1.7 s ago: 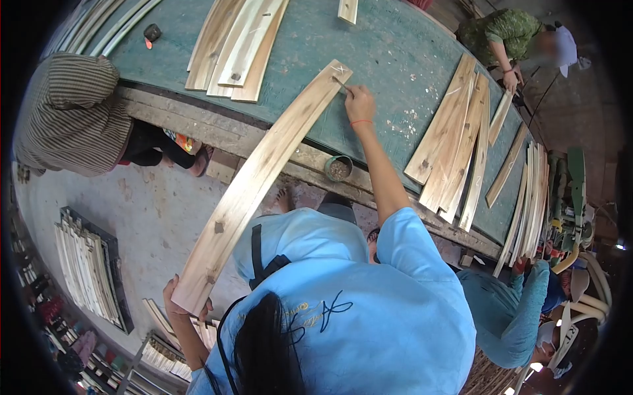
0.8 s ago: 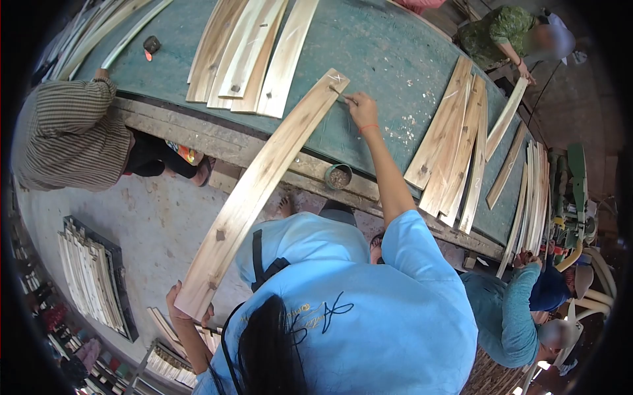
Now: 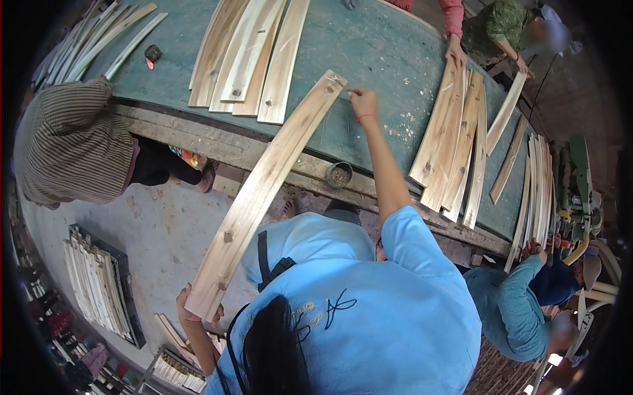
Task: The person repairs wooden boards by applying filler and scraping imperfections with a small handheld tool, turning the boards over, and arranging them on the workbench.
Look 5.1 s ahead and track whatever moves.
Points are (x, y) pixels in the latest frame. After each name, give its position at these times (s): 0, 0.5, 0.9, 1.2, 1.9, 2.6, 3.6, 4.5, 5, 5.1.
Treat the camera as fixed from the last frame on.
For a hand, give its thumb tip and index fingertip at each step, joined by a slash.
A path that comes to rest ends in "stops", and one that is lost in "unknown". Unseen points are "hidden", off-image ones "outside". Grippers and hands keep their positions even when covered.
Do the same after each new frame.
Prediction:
long knotty wooden board: (258, 188) (258, 189) (257, 189) (258, 187) (288, 169) (265, 189) (266, 192) stops
small metal scraper: (345, 88) (343, 93) (338, 96) (345, 88) (383, 136) (351, 107) stops
left hand: (183, 285)/(213, 285) (185, 284)/(214, 284) (185, 284)/(216, 285) (184, 284)/(215, 287) (236, 272)/(216, 242) (202, 303)/(181, 269) (203, 306)/(183, 270) stops
right hand: (351, 92)/(351, 91) (345, 98)/(344, 94) (343, 101)/(342, 96) (347, 92)/(349, 88) (384, 144)/(383, 140) (354, 114)/(354, 110) (356, 108)/(355, 104) (361, 120)/(356, 117) (355, 115)/(353, 110) (356, 113)/(355, 107)

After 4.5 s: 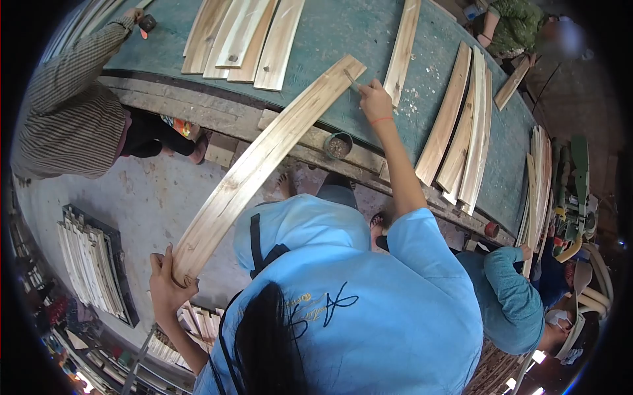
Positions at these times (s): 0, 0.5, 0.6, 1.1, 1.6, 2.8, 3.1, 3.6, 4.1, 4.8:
small metal scraper: (354, 82) (352, 78) (355, 78) (351, 80) (364, 73) (352, 79) stops
right hand: (364, 91)/(359, 87) (358, 85)/(356, 79) (359, 84)/(358, 77) (357, 86)/(354, 81) (365, 78)/(365, 75) (356, 81)/(357, 81) (354, 81)/(357, 80) (356, 81)/(359, 82) (355, 84)/(356, 83) (356, 77)/(359, 75)

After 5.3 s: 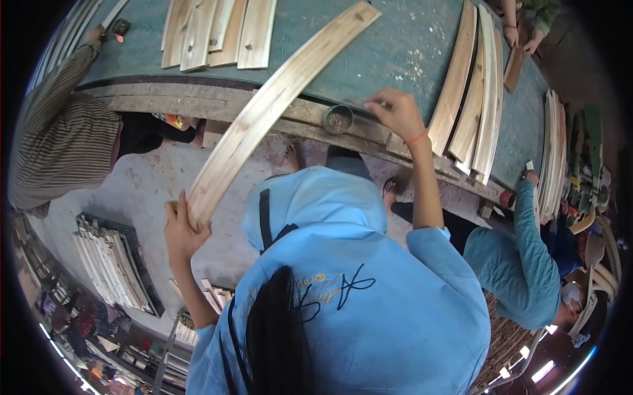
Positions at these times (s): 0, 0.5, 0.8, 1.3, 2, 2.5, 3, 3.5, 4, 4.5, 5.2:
long knotty wooden board: (263, 107) (305, 71) (324, 60) (324, 60) (331, 41) (305, 92) (306, 93) (306, 95) (307, 79) (168, 157) outside
small metal scraper: (376, 104) (356, 117) (344, 125) (355, 116) (384, 86) (397, 68) (380, 52) (379, 51) (414, 41) (310, 25) outside
left hand: (204, 223)/(182, 191) (282, 152)/(261, 111) (344, 143)/(328, 108) (336, 138)/(326, 110) (261, 123)/(240, 86) (221, 195)/(204, 161) (218, 197)/(200, 160) (221, 198)/(203, 161) (192, 180)/(183, 151) (175, 150)/(164, 119) outside
right hand: (376, 94)/(377, 92) (350, 114)/(351, 116) (353, 119)/(354, 118) (365, 114)/(365, 112) (392, 86)/(388, 90) (404, 70)/(400, 76) (385, 57)/(382, 61) (383, 54)/(381, 58) (404, 45)/(405, 45) (306, 40)/(292, 24) outside

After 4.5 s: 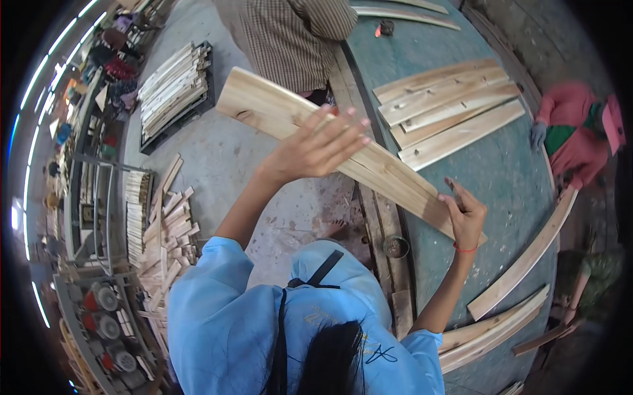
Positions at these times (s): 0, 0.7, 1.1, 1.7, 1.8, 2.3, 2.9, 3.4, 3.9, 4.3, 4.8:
long knotty wooden board: (356, 156) (542, 167) (565, 180) (448, 248) (440, 248) (444, 247) (444, 247) (445, 251) stops
small metal scraper: (456, 194) (551, 229) (557, 281) (474, 296) (467, 279) (463, 261) stops
left hand: (347, 150)/(367, 136) (486, 200)/(494, 144) (565, 172)/(565, 148) (400, 212)/(417, 211) (396, 214)/(411, 212) (400, 217)/(413, 213) stops
right hand: (445, 197)/(451, 182) (524, 206)/(526, 200) (554, 260)/(552, 242) (473, 301)/(471, 294) (469, 283)/(468, 279) (460, 266)/(460, 266) (456, 266)/(457, 267) (453, 268)/(454, 269) (463, 266)/(463, 265) stops

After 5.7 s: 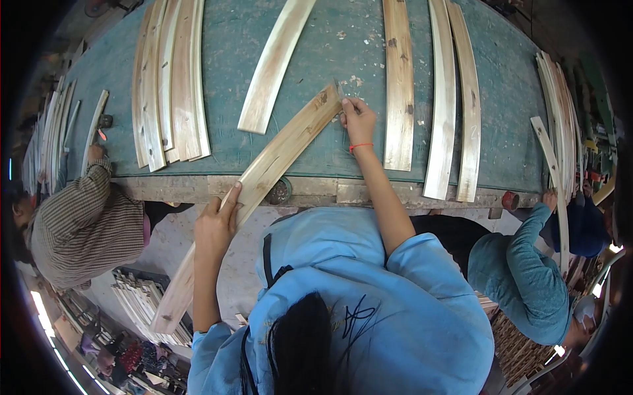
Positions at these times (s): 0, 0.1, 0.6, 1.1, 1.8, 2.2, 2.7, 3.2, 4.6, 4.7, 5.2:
small metal scraper: (341, 95) (341, 94) (335, 98) (344, 93) (335, 95) (334, 96) (331, 97) (322, 100) (349, 97) (350, 97) (366, 115)
left hand: (237, 207)/(238, 185) (238, 209)/(240, 186) (241, 209)/(243, 184) (242, 210)/(245, 183) (242, 208)/(243, 181) (241, 204)/(239, 181) (241, 203)/(238, 182) (241, 202)/(238, 181) (240, 201)/(236, 178) (237, 197)/(233, 177) (250, 223)/(227, 177)
right hand: (344, 101)/(341, 102) (343, 101)/(340, 102) (339, 106)/(338, 103) (355, 101)/(354, 99) (339, 102)/(339, 101) (335, 105)/(336, 104) (335, 104)/(336, 103) (332, 105)/(333, 103) (351, 100)/(350, 101) (353, 102)/(351, 103) (365, 122)/(366, 118)

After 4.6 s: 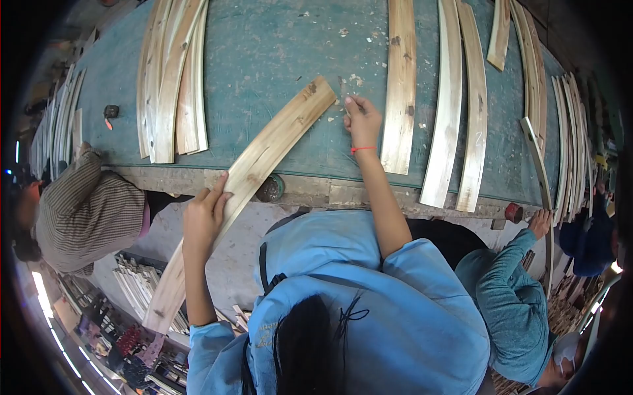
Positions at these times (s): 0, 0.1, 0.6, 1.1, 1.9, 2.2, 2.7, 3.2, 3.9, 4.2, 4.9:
long knotty wooden board: (240, 184) (240, 183) (234, 191) (227, 186) (228, 188) (225, 178) (207, 196) (194, 184) (238, 115) (280, 93) (281, 113)
small metal scraper: (345, 96) (346, 96) (361, 116) (367, 115) (372, 117) (378, 121) (355, 112) (397, 136) (427, 146) (452, 142) (415, 118)
left hand: (228, 197)/(225, 174) (226, 193)/(223, 174) (239, 219)/(219, 173) (215, 202)/(229, 198) (211, 183)/(237, 189) (222, 197)/(218, 182) (205, 212)/(187, 187) (205, 170)/(192, 147) (264, 100)/(258, 80) (299, 67)/(293, 66) (184, 188)/(184, 190)
right hand: (346, 99)/(346, 100) (348, 102)/(347, 103) (359, 123)/(361, 119) (368, 124)/(369, 120) (372, 125)/(373, 122) (377, 130)/(378, 126) (358, 123)/(360, 118) (395, 127)/(396, 139) (435, 138)/(426, 135) (448, 142)/(441, 140) (407, 120)/(402, 123)

